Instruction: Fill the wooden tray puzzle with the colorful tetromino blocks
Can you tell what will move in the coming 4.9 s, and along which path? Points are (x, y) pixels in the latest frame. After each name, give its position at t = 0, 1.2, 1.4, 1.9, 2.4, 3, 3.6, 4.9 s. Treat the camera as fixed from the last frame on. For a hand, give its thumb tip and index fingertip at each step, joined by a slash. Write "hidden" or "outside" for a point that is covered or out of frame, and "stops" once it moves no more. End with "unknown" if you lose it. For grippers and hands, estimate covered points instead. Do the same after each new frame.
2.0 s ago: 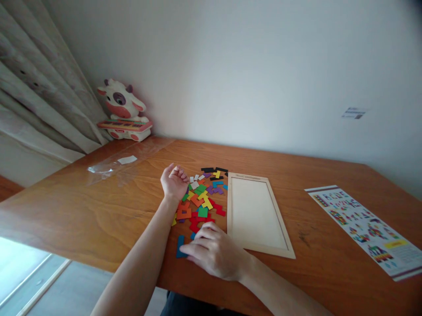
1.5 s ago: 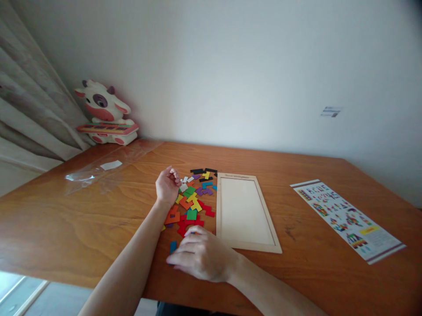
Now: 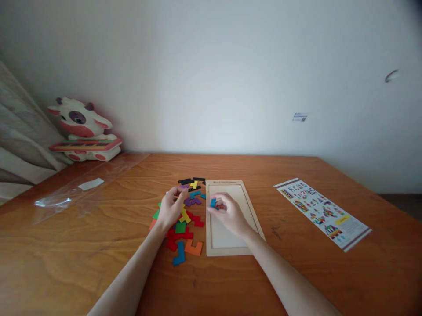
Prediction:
blue L-shaped block: (213, 203) (217, 196) (217, 195) (216, 197) (212, 205) (209, 207) (205, 206) (206, 235)
left hand: (188, 191)/(186, 197) (207, 220)/(209, 205) (205, 216)/(206, 205) (206, 221)/(206, 201) (209, 211)/(212, 201) (209, 210)/(213, 209) (213, 209)/(209, 213) (199, 212)/(209, 205)
right hand: (209, 210)/(209, 199) (215, 199)/(216, 194) (216, 199)/(217, 197) (218, 201)/(216, 198) (210, 209)/(210, 209) (209, 212)/(216, 213) (212, 208)/(212, 208) (208, 236)/(208, 236)

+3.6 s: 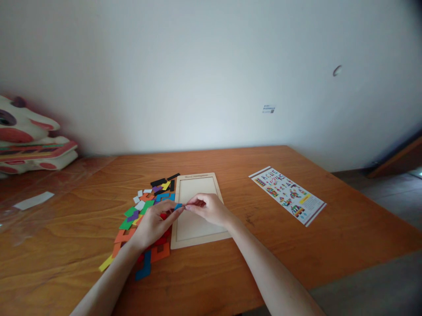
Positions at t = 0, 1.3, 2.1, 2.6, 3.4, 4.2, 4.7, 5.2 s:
blue L-shaped block: (179, 206) (180, 237) (182, 235) stops
blue L-shaped block: (172, 197) (172, 197) (172, 197) (172, 197) (172, 197) (176, 199) (178, 200) (183, 205)
left hand: (184, 210)/(183, 213) (173, 214)/(184, 205) (168, 208)/(172, 204) (170, 206)/(175, 198) (169, 204)/(174, 198) (175, 203)/(175, 201) (177, 201)/(176, 193) (185, 209)/(184, 200)
right hand: (185, 208)/(186, 207) (183, 238)/(183, 238) (191, 212)/(189, 212) (190, 210)/(190, 212) (189, 210)/(190, 209) (192, 206)/(191, 206) (188, 203)/(188, 204) (186, 206)/(187, 208)

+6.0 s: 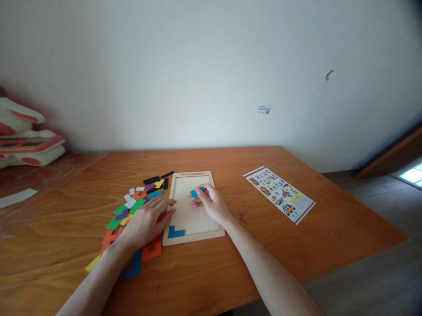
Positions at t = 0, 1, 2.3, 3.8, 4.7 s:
blue L-shaped block: (196, 192) (192, 198) (186, 203) (183, 225) (183, 228)
right hand: (196, 190)/(196, 190) (191, 198)/(195, 196) (183, 207)/(188, 200) (180, 224)/(182, 223) (182, 217)/(193, 226)

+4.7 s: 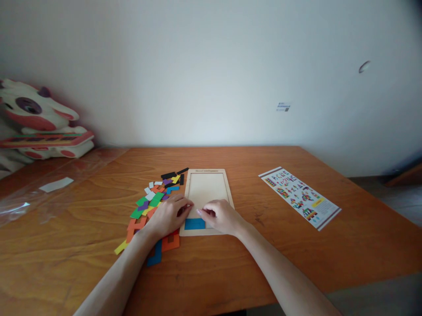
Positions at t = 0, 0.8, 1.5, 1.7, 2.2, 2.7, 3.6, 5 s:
blue L-shaped block: (172, 189) (172, 189) (175, 190) (181, 194) (200, 206) (206, 200) (202, 204) (207, 209)
left hand: (191, 206)/(193, 207) (174, 194)/(175, 187) (172, 192)/(176, 186) (174, 193)/(178, 191) (192, 209)/(200, 207) (195, 210)/(197, 204) (198, 210)/(201, 206) (205, 223)/(212, 208)
right hand: (198, 212)/(209, 222) (202, 204)/(210, 216) (202, 204)/(212, 217) (203, 205)/(211, 216) (203, 206)/(201, 203) (206, 200)/(210, 202) (203, 206)/(202, 208) (207, 211)/(206, 202)

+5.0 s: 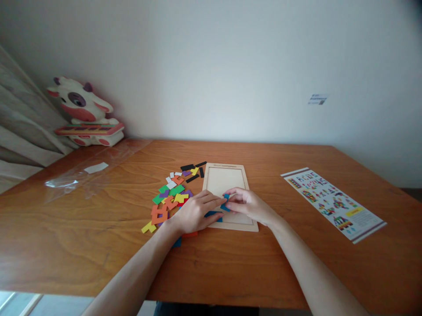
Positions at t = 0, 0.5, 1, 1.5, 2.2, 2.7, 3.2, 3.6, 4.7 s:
blue L-shaped block: (226, 203) (226, 206) (231, 212) (229, 217) (225, 216) stops
blue L-shaped block: (178, 243) (178, 243) (178, 243) (178, 243) (178, 243) (178, 243) (177, 242) (181, 247) (195, 255)
left hand: (223, 216)/(230, 202) (224, 217)/(230, 203) (218, 209)/(226, 207) (215, 209)/(223, 211) (214, 210)/(222, 213) (209, 194)/(214, 192) (180, 177)/(180, 175) (182, 178)/(183, 177) (177, 175)/(178, 175)
right hand: (225, 205)/(223, 196) (225, 203)/(230, 199) (230, 212)/(234, 210) (227, 216)/(231, 216) (228, 215)/(223, 212) (219, 210)/(217, 207) (181, 271)/(173, 263) (179, 283)/(179, 262) (190, 268)/(192, 255)

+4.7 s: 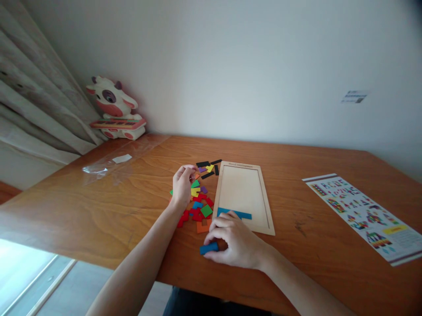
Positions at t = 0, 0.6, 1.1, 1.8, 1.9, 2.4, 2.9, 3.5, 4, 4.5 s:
blue L-shaped block: (209, 248) (212, 244) (212, 242) (232, 215) (229, 218) (228, 221) (243, 196) (248, 212) (246, 206) (242, 213)
left hand: (195, 170)/(195, 170) (199, 172)/(199, 171) (200, 172)/(201, 172) (195, 170)/(195, 169) (190, 169)/(189, 167) (185, 169)/(183, 167) (205, 177)/(206, 175) (227, 202)/(234, 200) (240, 209)/(240, 205) (241, 218)/(242, 217)
right hand: (203, 260)/(206, 248) (204, 254)/(211, 246) (207, 249)/(210, 245) (222, 221)/(223, 218) (222, 222)/(224, 219) (222, 226)/(223, 222) (241, 192)/(236, 183) (250, 212)/(252, 208) (246, 203)/(245, 196) (239, 208)/(235, 201)

